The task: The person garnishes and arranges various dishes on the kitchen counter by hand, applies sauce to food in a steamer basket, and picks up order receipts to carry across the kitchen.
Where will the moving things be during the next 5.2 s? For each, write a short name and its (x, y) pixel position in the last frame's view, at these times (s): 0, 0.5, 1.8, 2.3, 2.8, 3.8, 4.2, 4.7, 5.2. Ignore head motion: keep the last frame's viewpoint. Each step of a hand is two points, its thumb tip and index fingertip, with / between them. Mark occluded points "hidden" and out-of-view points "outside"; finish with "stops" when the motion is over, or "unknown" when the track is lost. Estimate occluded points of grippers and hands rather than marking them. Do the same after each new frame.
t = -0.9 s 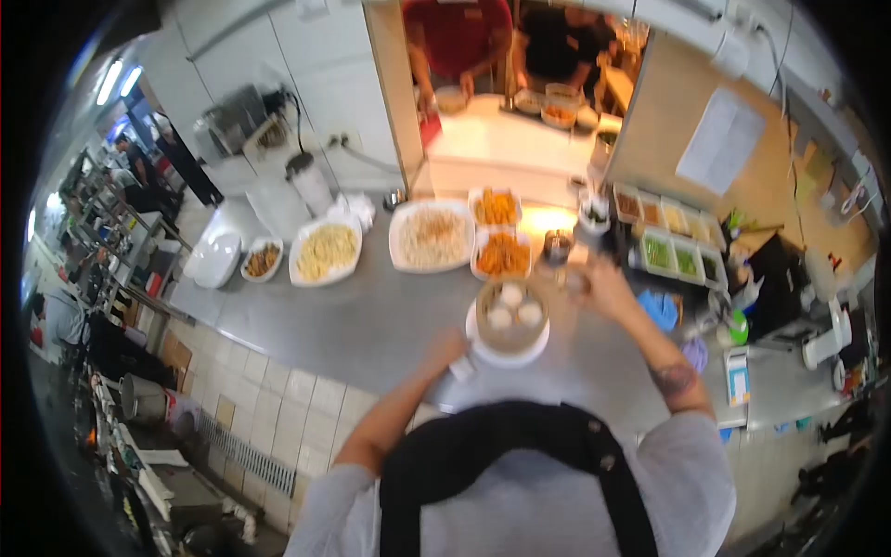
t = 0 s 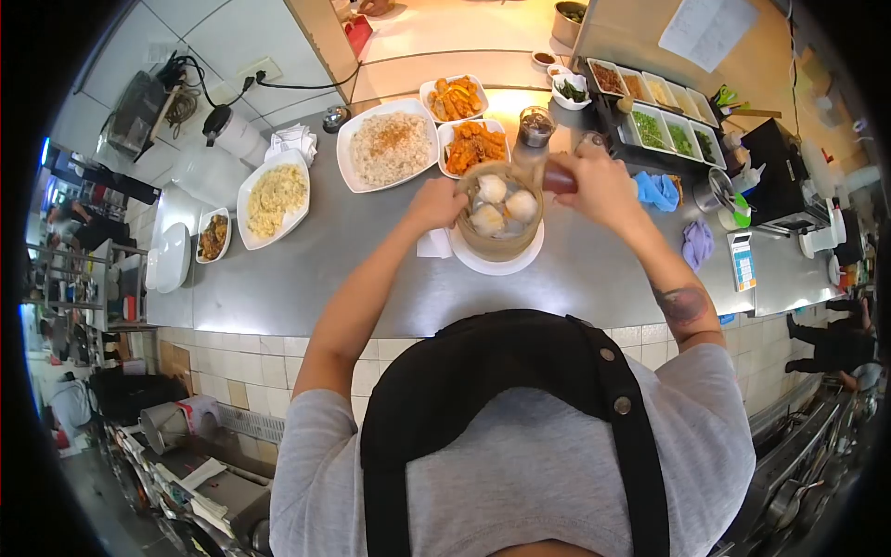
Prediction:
bamboo steamer basket with three dumplings: (500, 206) (372, 245) (343, 267) (343, 267) (343, 267) hidden hidden hidden hidden
sauce squeeze bottle: (568, 177) (566, 209) (643, 131) hidden hidden hidden hidden hidden hidden
white paper order receipt: (434, 242) (346, 307) (360, 357) (385, 418) (266, 446) (129, 386) (118, 277) (74, 252) (60, 242)
left hand: (460, 195)/(453, 213) (343, 256)/(344, 269) (327, 332)/(319, 339) (367, 405)/(368, 402) (257, 452)/(246, 441) (131, 399)/(131, 396) (89, 344)/(91, 348) (135, 369)/(137, 372) (91, 295)/(94, 297)
right hand: (566, 199)/(554, 165) (553, 220)/(540, 204) (634, 143)/(651, 136) (520, 237)/(514, 235) (394, 324)/(395, 327) (125, 378)/(126, 377) (116, 272)/(117, 270) (73, 247)/(74, 245) (58, 239)/(57, 239)

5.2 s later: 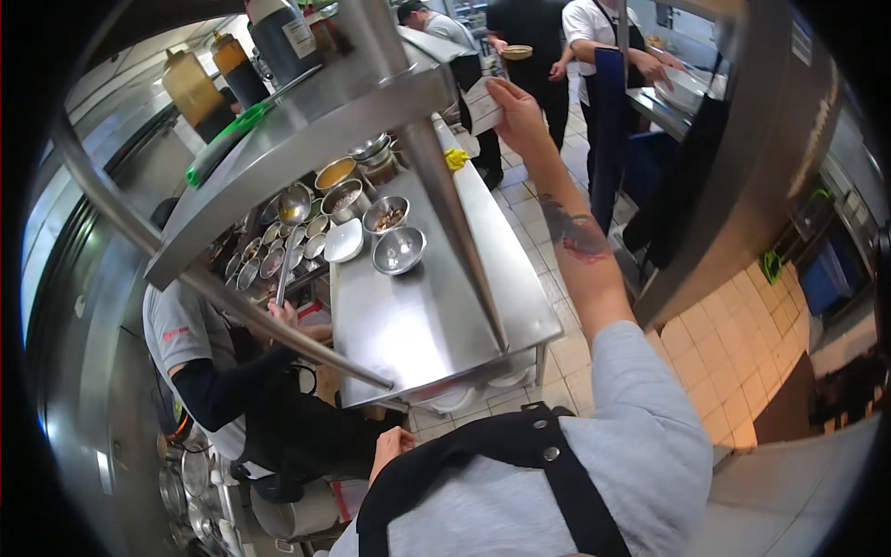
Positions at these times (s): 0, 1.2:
left hand: (407, 437)/(409, 443) outside
right hand: (491, 85)/(484, 81) outside

